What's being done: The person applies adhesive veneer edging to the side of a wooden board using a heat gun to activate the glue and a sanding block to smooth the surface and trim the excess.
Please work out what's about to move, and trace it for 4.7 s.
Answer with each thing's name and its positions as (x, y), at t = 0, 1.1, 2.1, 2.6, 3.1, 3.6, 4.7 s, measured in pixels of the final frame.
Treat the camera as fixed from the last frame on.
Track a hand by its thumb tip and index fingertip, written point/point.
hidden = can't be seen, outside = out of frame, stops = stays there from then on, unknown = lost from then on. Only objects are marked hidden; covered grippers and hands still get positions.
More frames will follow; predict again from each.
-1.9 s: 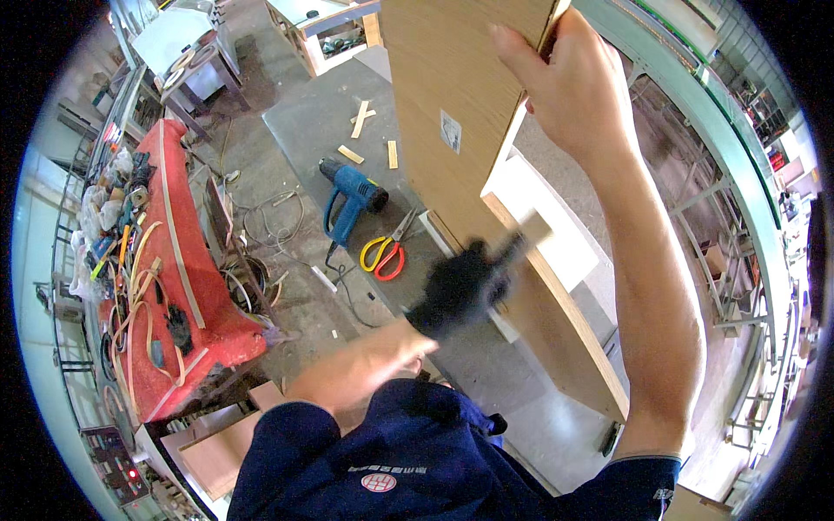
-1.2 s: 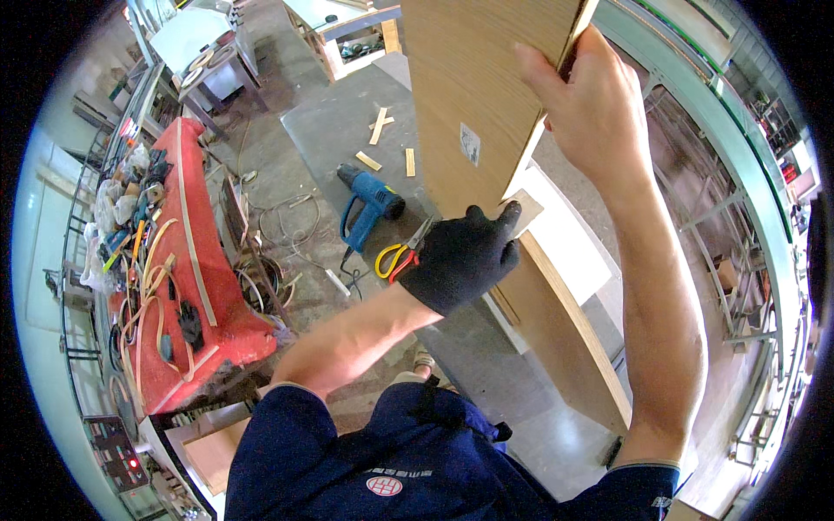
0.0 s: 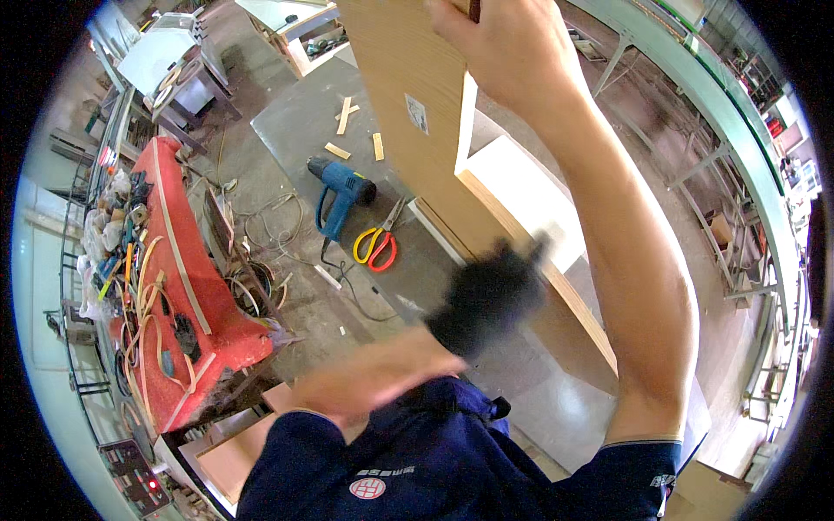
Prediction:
small wooden sanding block: (543, 245) (600, 335) (463, 172) (465, 174) (460, 177) (440, 203) (394, 272)
L-shaped wooden board: (427, 137) (427, 137) (427, 137) (427, 137) (427, 137) (427, 137) (414, 111)
left hand: (527, 285)/(527, 251) (584, 352)/(607, 318) (464, 213)/(465, 173) (475, 210)/(468, 170) (465, 218)/(467, 176) (435, 254)/(440, 210) (288, 42)/(276, 21)
right hand: outside/(473, 13) outside/(464, 5) (440, 9)/(480, 14) (452, 4)/(498, 15) (451, 8)/(493, 20) (456, 1)/(497, 16) (664, 432)/(673, 416)

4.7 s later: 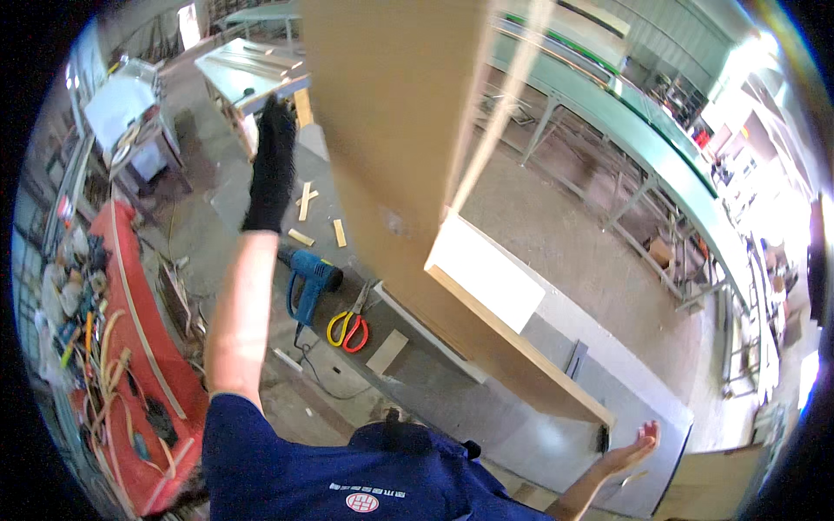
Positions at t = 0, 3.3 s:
small wooden sanding block: (387, 352) (477, 279)
L-shaped wooden board: (397, 208) (563, 361)
left hand: (289, 132)/(277, 106) (469, 310)/(478, 290)

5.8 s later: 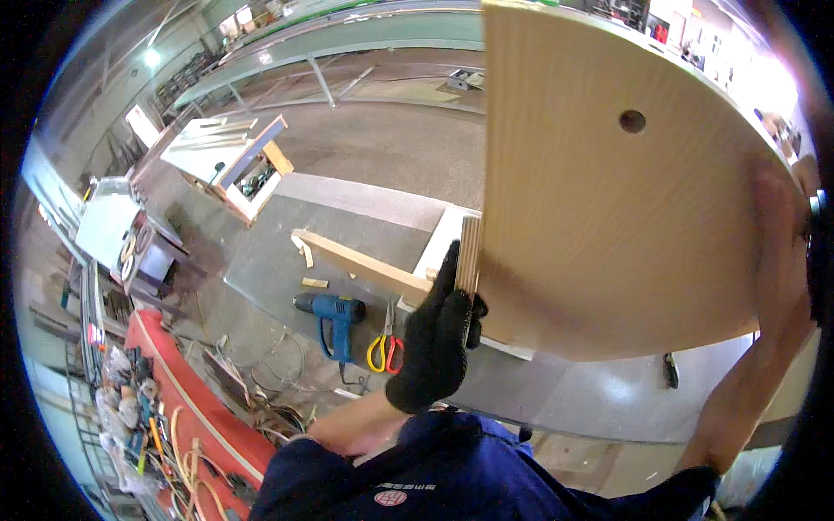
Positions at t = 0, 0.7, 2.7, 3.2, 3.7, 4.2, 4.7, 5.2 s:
small wooden sanding block: (468, 260) (489, 105) (472, 293) (389, 300) (445, 351) (428, 351) stops
red and yellow scissors: (387, 344) (387, 344) (387, 344) (387, 344) (387, 344) (391, 345) (348, 363) (299, 361)
left hand: (456, 291)/(454, 249) (469, 187)/(462, 129) (464, 312)/(463, 289) (390, 322)/(382, 297) (445, 364)/(440, 340) (398, 346)/(395, 340) (363, 375)/(359, 364) (313, 366)/(311, 357)
right hand: (745, 161)/(784, 191) (727, 153)/(782, 194) unknown

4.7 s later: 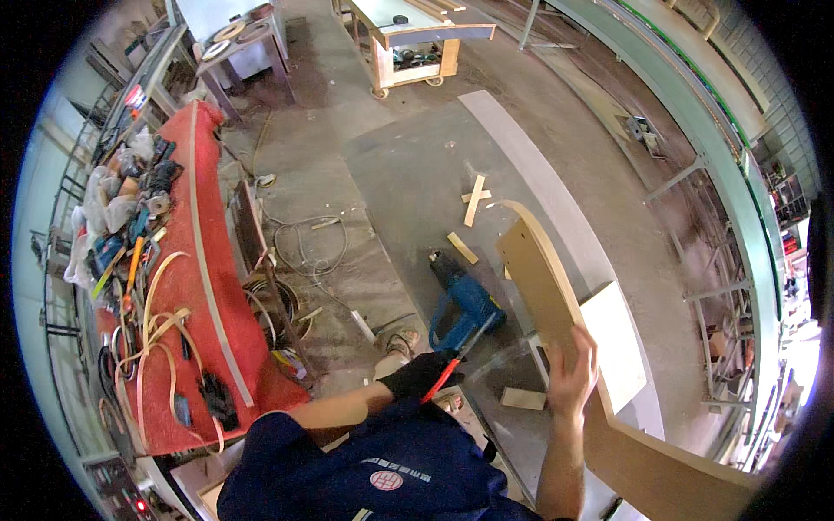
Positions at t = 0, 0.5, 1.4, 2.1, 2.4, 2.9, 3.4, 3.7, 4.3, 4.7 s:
red and yellow scissors: (453, 362) (396, 314) (434, 288) (478, 238) (487, 241) (476, 237) (401, 225) (422, 207) (395, 209) (395, 209)
blue heat gun: (467, 296) (467, 296) (467, 296) (467, 296) (467, 296) (467, 296) (467, 296) (467, 296) (465, 292) (464, 375)
veneer edging end piece: (509, 206) (516, 196) (526, 180) (509, 211) (511, 214) (467, 170) stops
left hand: (456, 380)/(457, 364) (413, 338)/(412, 321) (431, 314)/(442, 311) (478, 258)/(480, 257) (483, 260)/(474, 260) (472, 249)/(470, 246) (399, 232)/(400, 212) (425, 225)/(426, 213) (445, 334)/(426, 324) (410, 408)/(404, 394)
right hand: (559, 350)/(575, 330) (540, 206)/(542, 209) (545, 230)/(553, 210) (530, 232)/(541, 226) (529, 233)/(539, 225) (524, 232)/(535, 225) (557, 322)/(589, 301) (549, 406)/(567, 400) (509, 446)/(511, 442) (488, 417)/(474, 394)

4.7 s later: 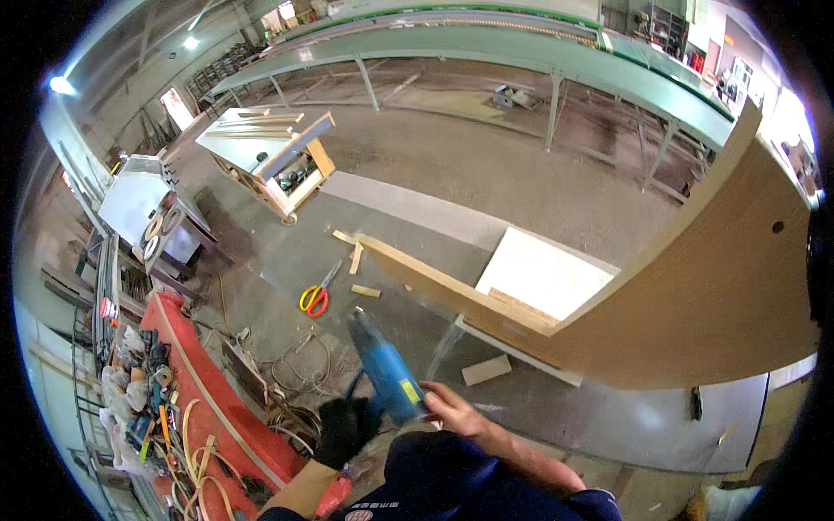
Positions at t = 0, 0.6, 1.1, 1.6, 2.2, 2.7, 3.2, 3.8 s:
blue heat gun: (387, 373) (396, 377) (308, 256) (450, 283) (470, 281) (493, 279) (466, 273) (457, 263)
left hand: (377, 424)/(366, 415) (397, 421)/(389, 402) (295, 311)/(285, 276) (406, 323)/(417, 298) (422, 309)/(430, 290) (443, 311)/(448, 291) (420, 308)/(423, 288) (409, 302)/(420, 271)
right hand: (428, 397)/(422, 388) (418, 410)/(411, 388) (520, 409)/(516, 402) (697, 435)/(706, 423) (727, 331)/(727, 321) (730, 344)/(728, 336) (733, 360)/(732, 351) (735, 375)/(732, 361)

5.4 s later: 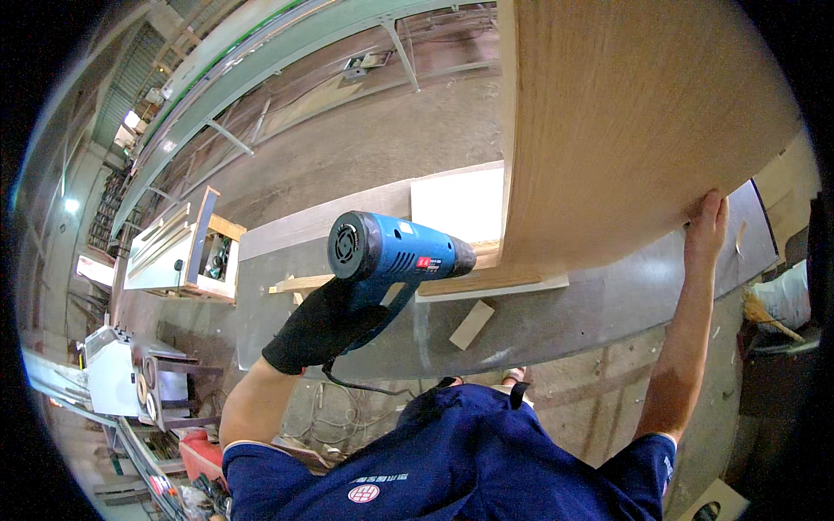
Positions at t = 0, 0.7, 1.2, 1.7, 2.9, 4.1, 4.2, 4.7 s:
blue heat gun: (395, 253) (401, 256) (381, 259) (404, 256) (336, 269) (361, 259) (372, 256) (408, 247)
left hand: (378, 319)/(377, 270) (387, 320)/(386, 280) (367, 325)/(366, 287) (388, 326)/(387, 282) (332, 331)/(319, 299) (350, 325)/(345, 285) (364, 322)/(359, 284) (398, 313)/(395, 271)

